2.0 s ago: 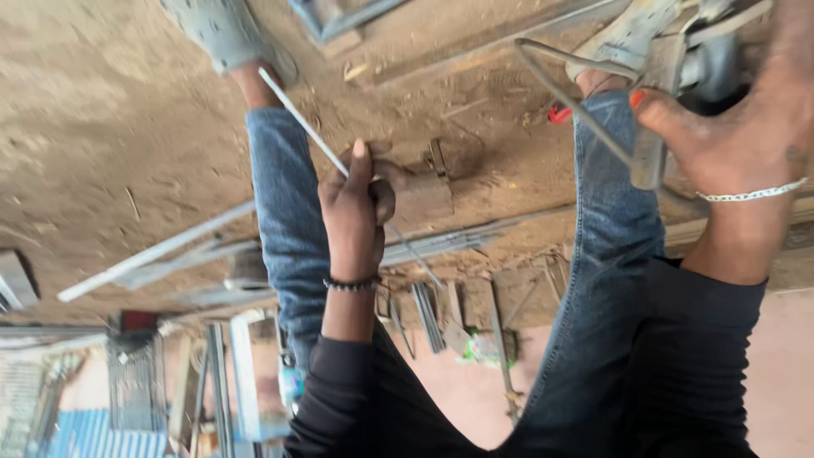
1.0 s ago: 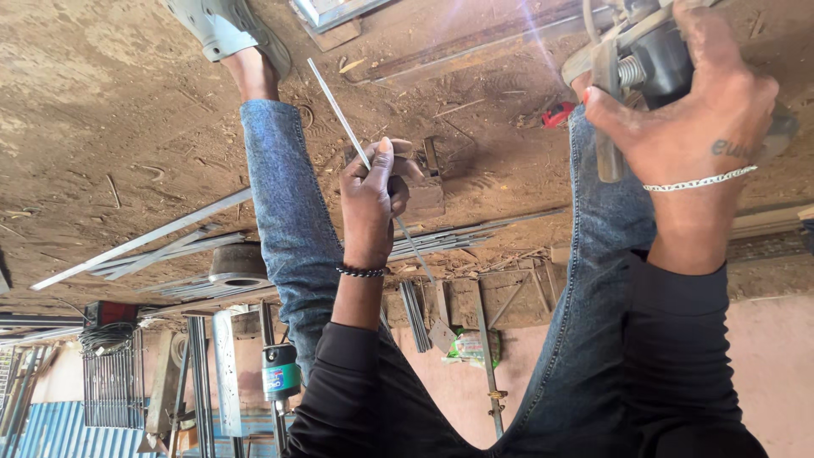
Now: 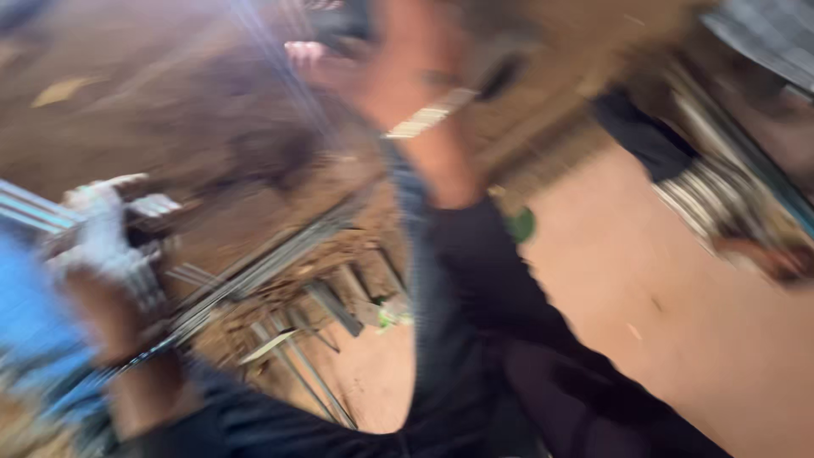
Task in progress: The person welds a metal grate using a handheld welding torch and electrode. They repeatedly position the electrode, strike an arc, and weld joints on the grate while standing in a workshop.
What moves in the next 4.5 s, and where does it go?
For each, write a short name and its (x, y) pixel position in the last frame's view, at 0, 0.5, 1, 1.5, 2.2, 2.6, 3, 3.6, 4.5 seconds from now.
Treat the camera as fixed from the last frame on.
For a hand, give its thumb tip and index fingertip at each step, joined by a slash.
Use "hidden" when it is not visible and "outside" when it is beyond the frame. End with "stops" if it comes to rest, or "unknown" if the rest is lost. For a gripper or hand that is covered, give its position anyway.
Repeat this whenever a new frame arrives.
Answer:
welding electrode holder with cable: (341, 28) (334, 13) outside outside outside outside outside outside (525, 34)
thin grey welding rod: (76, 226) (177, 265) (82, 228) (73, 227) (74, 224) (74, 224) (79, 220) (89, 234) (204, 2)
left hand: (86, 202)/(133, 199) (95, 200)/(125, 186) (72, 192)/(117, 186) (74, 191)/(119, 185) (69, 184)/(116, 179) (66, 184)/(118, 179) (46, 185)/(116, 179) (86, 190)/(128, 244) outside
right hand: (292, 46)/outside (305, 46)/outside (316, 40)/outside (308, 37)/outside (313, 29)/outside (301, 36)/outside (321, 31)/outside (321, 38)/outside (516, 36)/(531, 10)

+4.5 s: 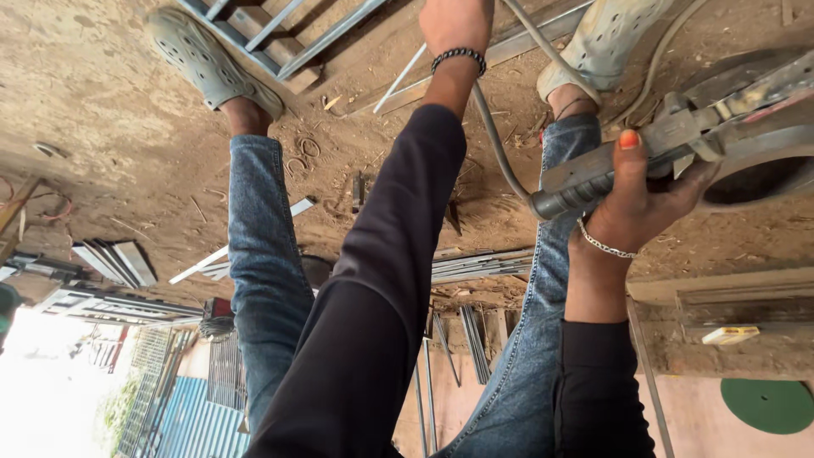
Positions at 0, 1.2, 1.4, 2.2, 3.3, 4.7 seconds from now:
welding electrode holder with cable: (661, 142) (616, 150) (595, 157) (492, 160) (477, 157) (399, 133)
thin grey welding rod: (415, 61) (398, 76) (399, 75) (404, 74) (392, 88) (381, 76)
left hand: outside/(469, 3) (409, 48)/(407, 43) (415, 63)/(414, 51) (421, 59)/(422, 58) (412, 74)/(414, 72) (396, 64)/(396, 58)
right hand: (633, 142)/(692, 116) (614, 136)/(688, 112) (588, 144)/(628, 115) (487, 146)/(501, 117) (471, 144)/(488, 119) (386, 156)/(403, 85)

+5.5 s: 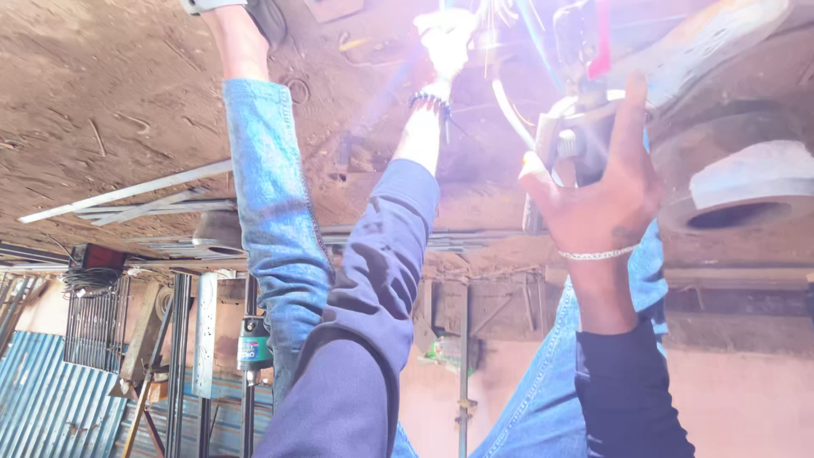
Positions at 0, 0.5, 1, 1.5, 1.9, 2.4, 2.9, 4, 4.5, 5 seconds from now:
welding electrode holder with cable: (580, 137) (584, 131) (587, 128) (588, 124) (593, 114) (596, 105) (601, 91) (594, 106) (588, 98) (564, 86)
left hand: (468, 18)/(468, 15) (469, 22)/(466, 21) (466, 22)/(465, 20) (468, 18)/(467, 13) (467, 19)/(463, 11) (468, 21)/(463, 21) (464, 19)/(463, 16) (471, 22)/(463, 20) (466, 18)/(461, 20) (461, 17)/(450, 22)
right hand: (529, 157)/(639, 84) (532, 154)/(644, 75) (538, 154)/(642, 66) (535, 145)/(646, 60) (532, 138)/(648, 45) (544, 135)/(656, 21) (537, 111)/(674, 2) (544, 141)/(657, 24) (537, 132)/(648, 9) (522, 117)/(614, 14)

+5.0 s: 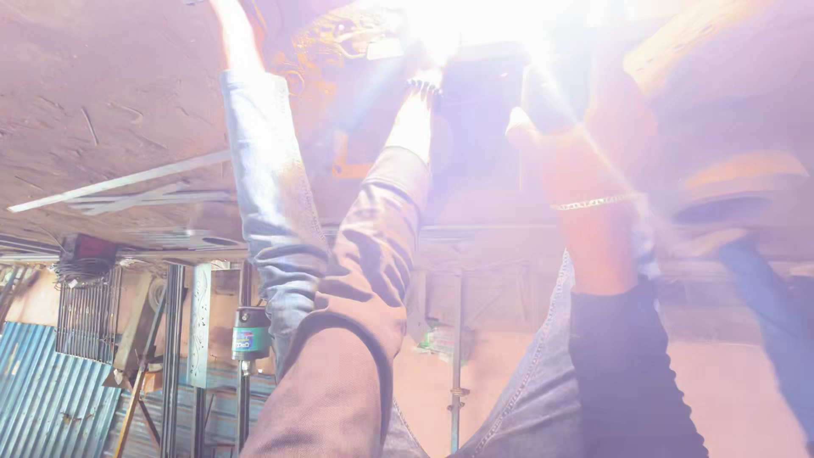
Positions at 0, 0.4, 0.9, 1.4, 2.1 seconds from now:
welding electrode holder with cable: (562, 89) (588, 92) (586, 95) (576, 95) (636, 99)
thin grey welding rod: (441, 15) (440, 14) (442, 13) (448, 20) (458, 31)
left hand: (462, 11)/(451, 16) (466, 10)/(463, 14) (469, 12)/(460, 28) (469, 7)/(449, 5) (479, 32)/(485, 21)
right hand: (520, 118)/(612, 21) (534, 126)/(647, 18) (540, 130)/(639, 16) (533, 127)/(627, 18) (570, 127)/(714, 39)

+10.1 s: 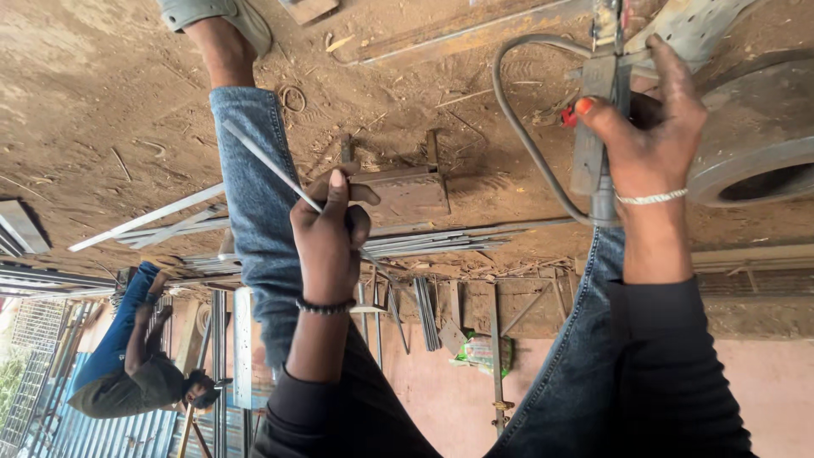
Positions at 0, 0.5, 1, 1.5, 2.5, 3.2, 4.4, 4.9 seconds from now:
welding electrode holder with cable: (603, 108) (562, 101) (553, 92) (557, 89) (559, 90) (557, 87) (554, 85) (550, 80)
thin grey welding rod: (313, 204) (305, 138) (306, 137) (313, 133) (319, 131) (318, 132) stops
left hand: (341, 169)/(359, 159) (330, 110)/(350, 110) (330, 113)/(354, 116) (339, 112)/(360, 115) (344, 114)/(365, 117) (341, 114)/(364, 115) stops
right hand: (588, 105)/(649, 35) (545, 93)/(607, 35) (535, 84)/(596, 27) (536, 86)/(607, 31) (528, 97)/(611, 25) (531, 92)/(599, 22) (527, 87)/(596, 16) (529, 90)/(593, 16)

